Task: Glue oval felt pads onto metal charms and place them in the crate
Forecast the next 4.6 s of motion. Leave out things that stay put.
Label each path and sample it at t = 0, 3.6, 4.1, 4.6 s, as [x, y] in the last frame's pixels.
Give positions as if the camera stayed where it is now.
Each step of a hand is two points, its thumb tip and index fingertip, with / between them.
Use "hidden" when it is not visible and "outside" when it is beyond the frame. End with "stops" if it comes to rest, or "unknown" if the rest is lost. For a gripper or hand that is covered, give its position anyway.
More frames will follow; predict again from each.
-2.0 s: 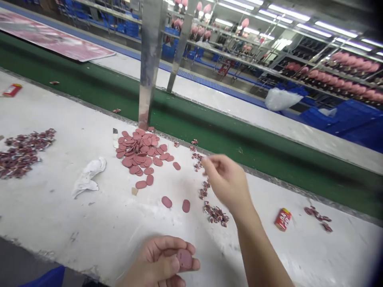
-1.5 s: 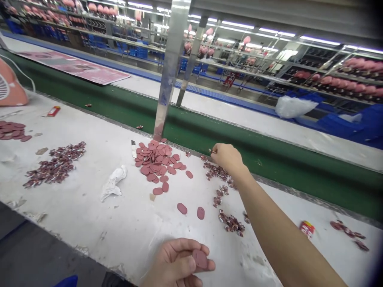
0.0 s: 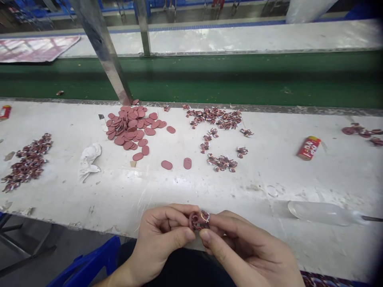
pink oval felt pad: [196, 221] outside outside hidden
red and silver metal charm: [202, 218] outside outside hidden
pink oval felt pad: [166, 165] hidden hidden [184, 199]
right hand: [201, 234]/[196, 217] outside outside outside

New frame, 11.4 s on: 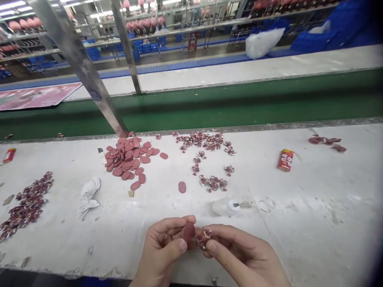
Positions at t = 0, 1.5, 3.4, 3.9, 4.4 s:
pink oval felt pad: [189, 233] [204, 241] outside outside hidden
red and silver metal charm: [204, 238] [209, 240] outside outside hidden
pink oval felt pad: [182, 187] [182, 187] hidden hidden [186, 231]
left hand: [187, 241]/[183, 221] [203, 252]/[199, 251] unknown
right hand: [203, 238]/[197, 228] [208, 246]/[206, 234] outside outside outside

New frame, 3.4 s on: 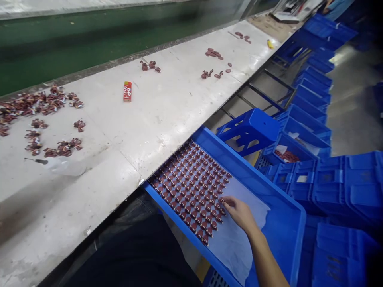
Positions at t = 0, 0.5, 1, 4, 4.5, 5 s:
right hand: [220, 201]/[220, 200] [222, 198]/[223, 198] [177, 182]/[176, 183] unknown

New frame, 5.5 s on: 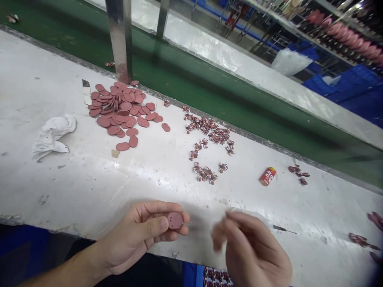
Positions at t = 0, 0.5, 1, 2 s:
red and silver metal charm: hidden [207, 199] [192, 212] [203, 217]
right hand: [235, 228]/[232, 212] [206, 197]/[209, 186] [199, 207]/[200, 204] [199, 219]/[198, 223]

